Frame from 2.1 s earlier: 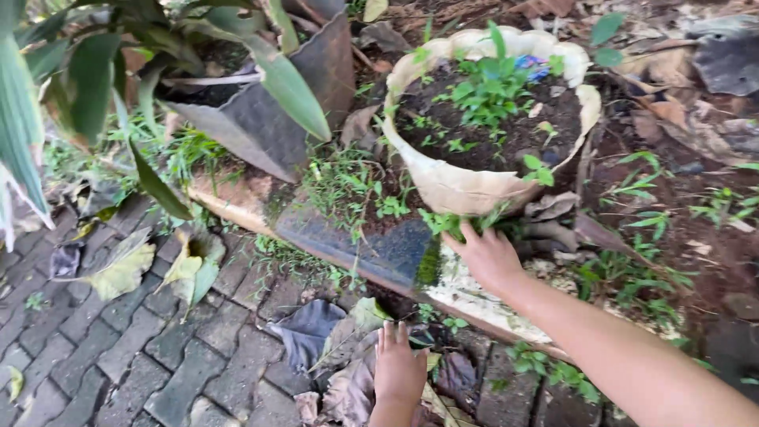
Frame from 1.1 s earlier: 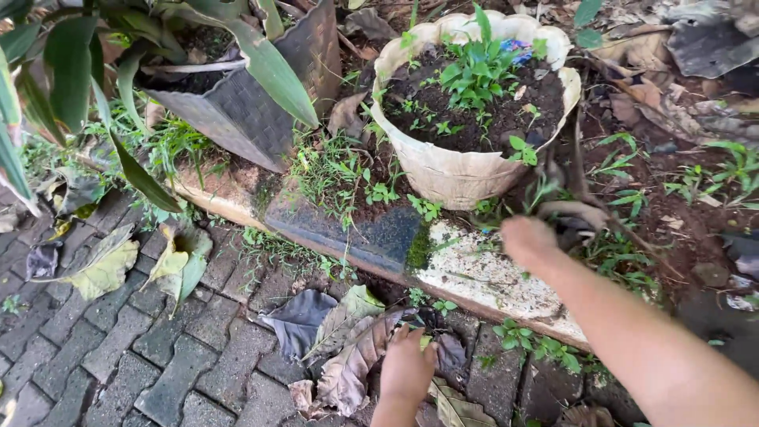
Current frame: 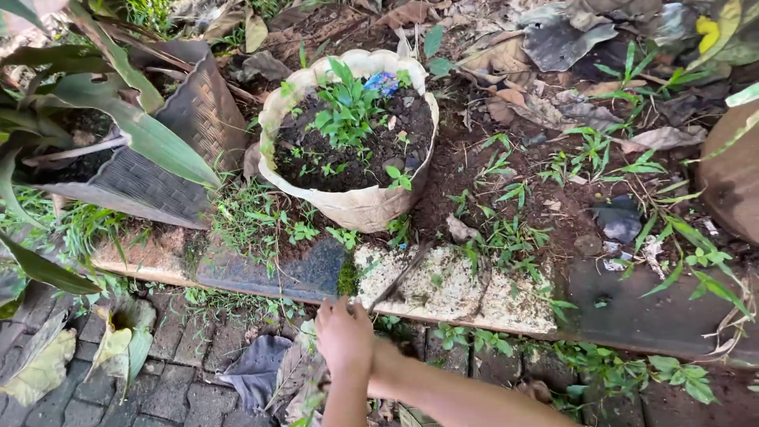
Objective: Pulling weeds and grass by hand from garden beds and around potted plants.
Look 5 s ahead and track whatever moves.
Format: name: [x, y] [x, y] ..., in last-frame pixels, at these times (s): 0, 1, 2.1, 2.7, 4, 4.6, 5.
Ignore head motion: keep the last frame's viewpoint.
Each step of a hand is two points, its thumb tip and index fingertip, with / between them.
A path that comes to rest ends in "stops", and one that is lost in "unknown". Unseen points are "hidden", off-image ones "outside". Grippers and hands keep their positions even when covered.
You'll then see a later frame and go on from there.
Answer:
long-bladed grass sprig: [688, 255] [688, 255] [667, 263] [687, 268] stops
left hand: [357, 303]/[345, 296] [420, 319]/[408, 306] [451, 317]/[425, 283] [431, 309]/[427, 278] [488, 306]/[491, 276] [588, 330]/[585, 307] [587, 334]/[582, 308]
right hand: [354, 343]/[354, 340] [488, 250]/[501, 238] [644, 196]/[643, 201] [508, 265]/[504, 274] outside outside outside

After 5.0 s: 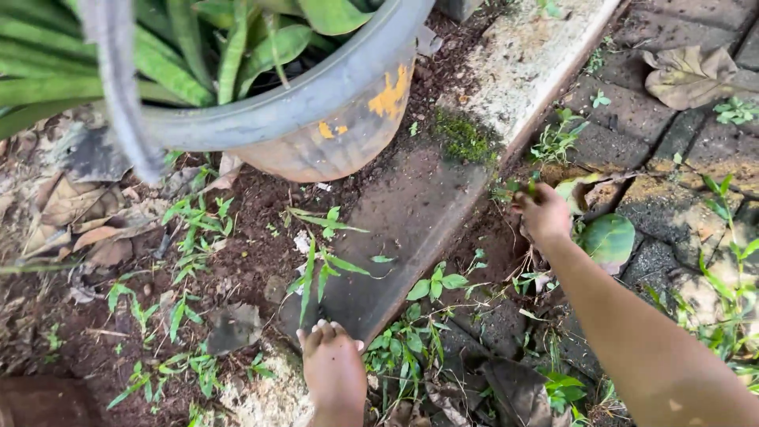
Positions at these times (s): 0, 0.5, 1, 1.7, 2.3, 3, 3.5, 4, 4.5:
left hand: [359, 345]/[336, 330] [343, 349]/[346, 342] [354, 339]/[342, 327] outside outside outside outside outside outside
right hand: [517, 198]/[518, 189] [458, 255]/[462, 252] [424, 347]/[433, 331] [407, 421]/[390, 408] [353, 409]/[387, 360] outside outside outside outside

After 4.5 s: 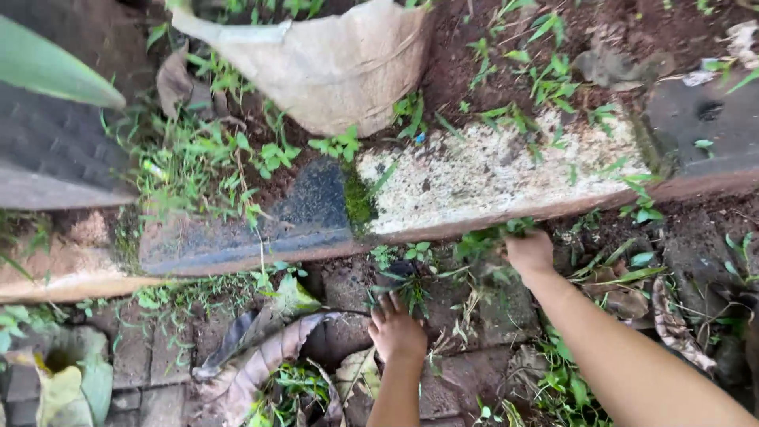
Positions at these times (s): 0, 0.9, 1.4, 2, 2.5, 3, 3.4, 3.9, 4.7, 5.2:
left hand: [418, 319]/[389, 290] [423, 335]/[423, 335] [377, 323]/[377, 320] [385, 261]/[385, 268] [500, 251]/[488, 246] [479, 247]/[477, 248] [426, 289]/[407, 300] [391, 234]/[365, 211] [387, 221]/[389, 227] [390, 216]/[392, 220]
right hand: [500, 238]/[505, 235] [408, 292]/[408, 299] [416, 249]/[427, 268] [516, 228]/[526, 229] [527, 241]/[538, 232] [648, 206]/[668, 209] [572, 242]/[567, 242] [490, 173]/[482, 168] [421, 130]/[415, 122] [419, 121]/[404, 128]

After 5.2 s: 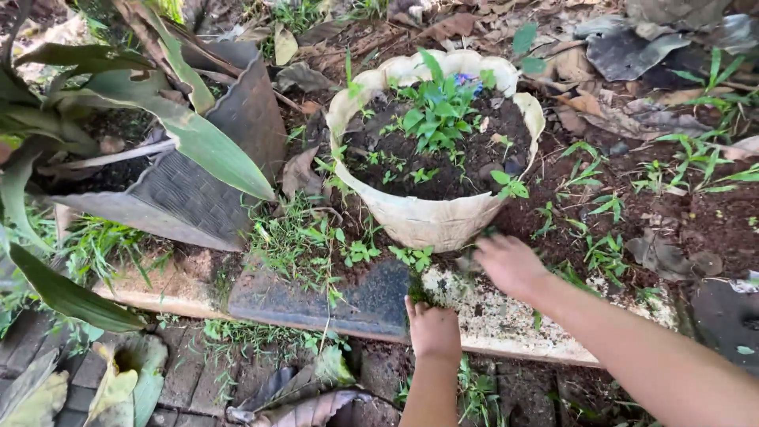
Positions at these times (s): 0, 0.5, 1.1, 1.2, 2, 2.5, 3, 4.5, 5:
tangled clump of thin grass: [294, 243] [294, 243] [294, 243] [294, 243] [294, 243] [294, 243] [294, 243] [290, 256] [282, 261]
left hand: [446, 330]/[446, 333] [448, 327]/[451, 335] [444, 335]/[447, 334] [442, 331]/[447, 334] [443, 337]/[429, 329] [434, 331]/[426, 323] [322, 384]/[307, 368] [291, 341]/[282, 317] [303, 338]/[290, 309]
right hand: [490, 262]/[475, 262] [440, 172]/[437, 154] [564, 180]/[560, 174] [603, 243]/[584, 229] outside [609, 301]/[587, 293] [467, 340]/[458, 304] [303, 247]/[308, 246] [282, 273]/[270, 240]

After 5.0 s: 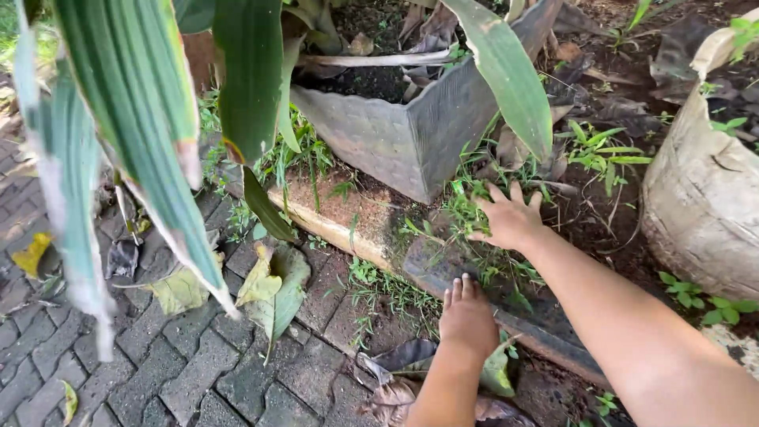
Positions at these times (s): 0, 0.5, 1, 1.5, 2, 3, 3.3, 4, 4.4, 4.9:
tangled clump of thin grass: [472, 219] [473, 205] [472, 218] [484, 223] [342, 292] [313, 355] stops
small grey-brown dry leaf: [516, 148] [516, 148] [516, 148] [516, 148] [516, 148] [594, 112] [510, 152] [566, 99] stops
narrow-leaved grass tuft: [602, 152] [602, 152] [602, 152] [602, 152] [602, 152] [614, 131] [593, 131] stops
left hand: [488, 319]/[473, 279] [490, 327]/[471, 280] [491, 328]/[471, 283] [499, 330]/[474, 285] [423, 395]/[408, 380] [470, 286]/[469, 279] [474, 297]/[466, 279] [469, 294]/[464, 278] [472, 305]/[452, 274] [502, 308]/[454, 274]
right hand: [478, 235]/[470, 191] [497, 225]/[484, 196] [497, 213]/[481, 205] [506, 234]/[490, 220] [335, 317]/[334, 314] [593, 157]/[588, 169] [496, 190]/[499, 186] [461, 203]/[442, 193] [439, 215]/[414, 212] [586, 161]/[580, 160]

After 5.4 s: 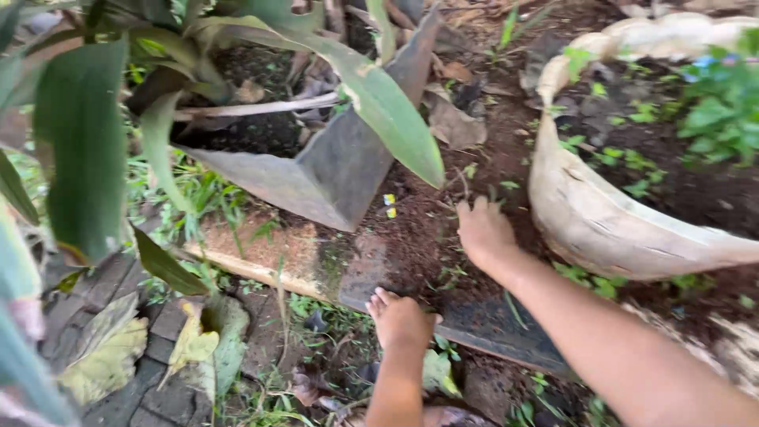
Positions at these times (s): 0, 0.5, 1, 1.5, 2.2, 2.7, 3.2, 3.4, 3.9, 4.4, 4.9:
large pinkish-brown dry leaf: [445, 419] [445, 419] [445, 419] [445, 419] [445, 419] [445, 419] outside outside outside outside outside
small broad-leaved weed: [593, 281] [582, 260] [636, 283] [706, 285] hidden hidden hidden hidden hidden hidden hidden
left hand: [439, 319]/[393, 299] [439, 334]/[415, 304] [503, 335]/[487, 322] [514, 329]/[497, 318] [449, 343]/[436, 329] [365, 386]/[357, 375] outside/[359, 419] outside outside outside outside
right hand: [455, 228]/[463, 217] [579, 283]/[568, 280] [599, 278]/[611, 288] [651, 283]/[692, 269] [527, 285]/[464, 268] [409, 333]/[419, 346] [439, 355]/[441, 357] [364, 355]/[361, 347] [349, 337]/[351, 342] [306, 325]/[280, 315] [343, 346]/[338, 339]

